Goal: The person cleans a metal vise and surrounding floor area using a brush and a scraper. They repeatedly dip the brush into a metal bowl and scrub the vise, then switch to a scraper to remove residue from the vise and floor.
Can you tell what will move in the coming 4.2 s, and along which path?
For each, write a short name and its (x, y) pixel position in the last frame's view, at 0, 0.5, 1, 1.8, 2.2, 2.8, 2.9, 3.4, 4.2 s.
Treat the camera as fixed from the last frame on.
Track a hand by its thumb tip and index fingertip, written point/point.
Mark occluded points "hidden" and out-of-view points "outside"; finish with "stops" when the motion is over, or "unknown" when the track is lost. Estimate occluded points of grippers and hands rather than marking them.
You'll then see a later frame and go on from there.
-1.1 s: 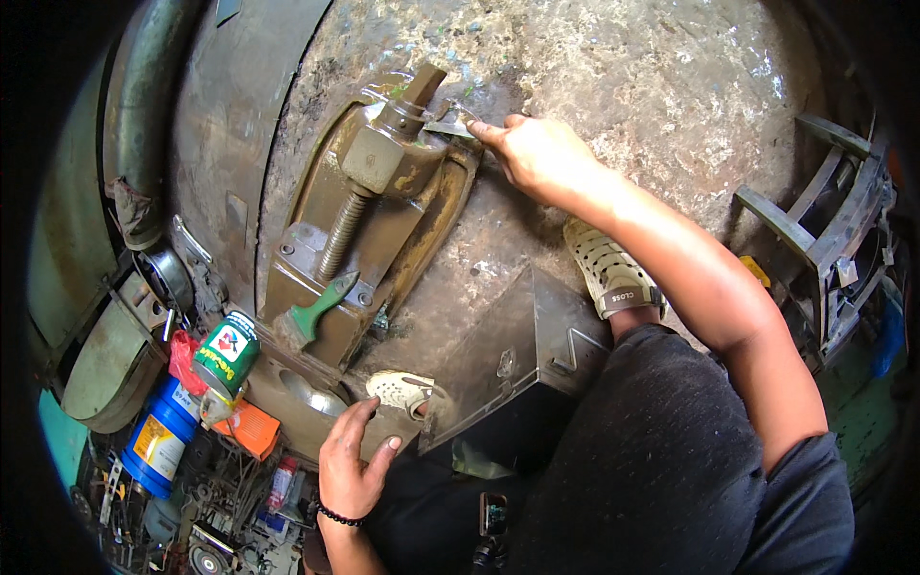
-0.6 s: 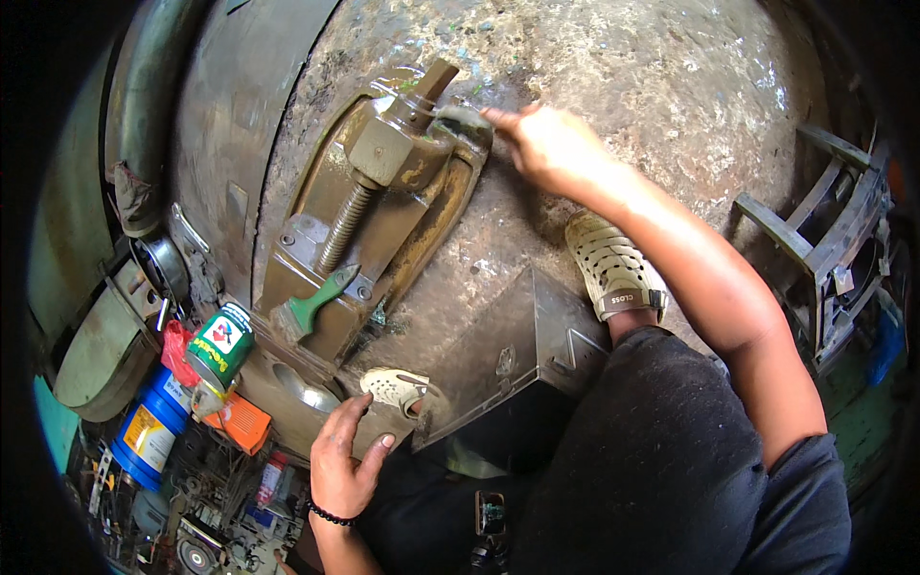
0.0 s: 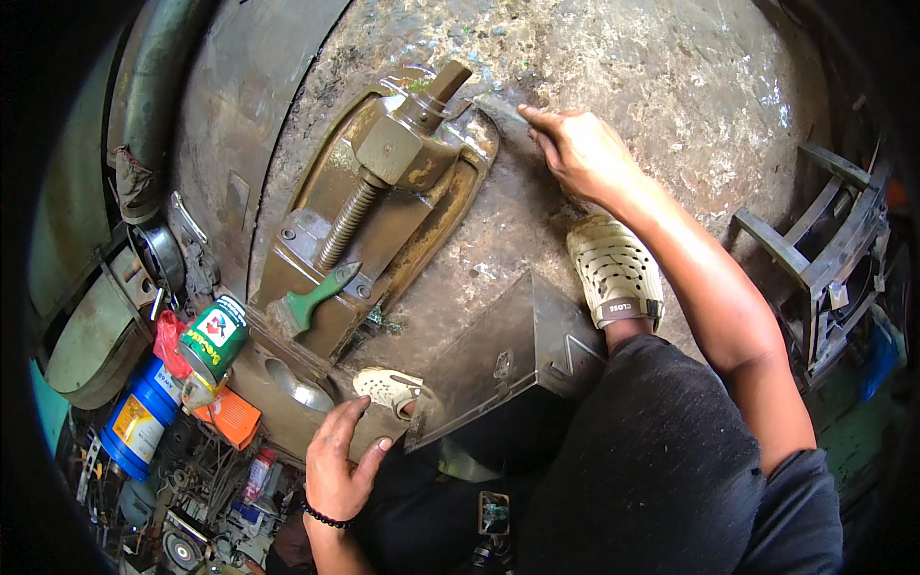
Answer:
flat metal scraper: (509, 114) (505, 136) (487, 137) (491, 124) (485, 127) (520, 91) (534, 97) (514, 27) (464, 55)
right hand: (528, 137)/(515, 119) (541, 172)/(522, 145) (536, 179)/(502, 146) (526, 168)/(505, 137) (512, 162)/(493, 134) (532, 136)/(526, 102) (552, 136)/(551, 92) (544, 30)/(514, 9) (485, 38)/(471, 40)

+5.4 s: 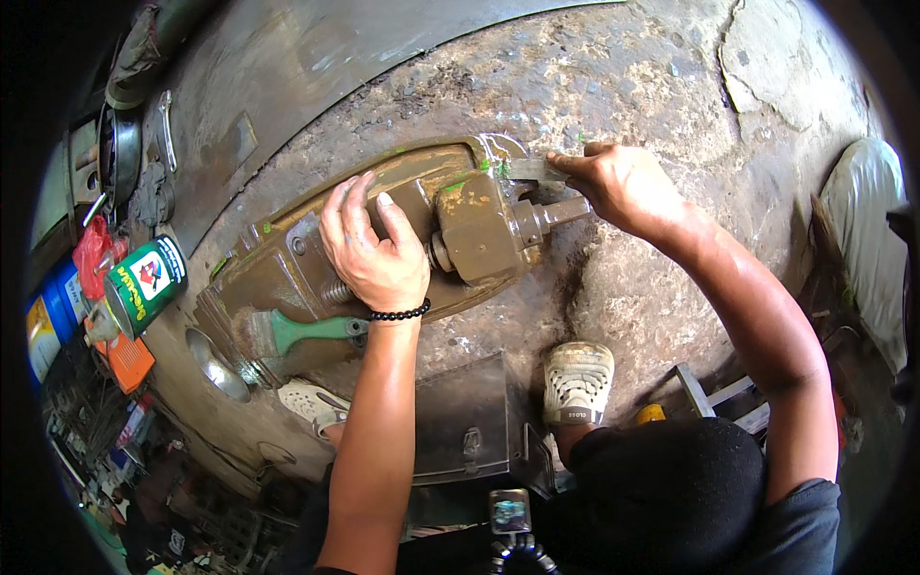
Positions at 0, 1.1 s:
flat metal scraper: (540, 170) (561, 158)
right hand: (584, 181)/(560, 163) (595, 152)/(578, 144)

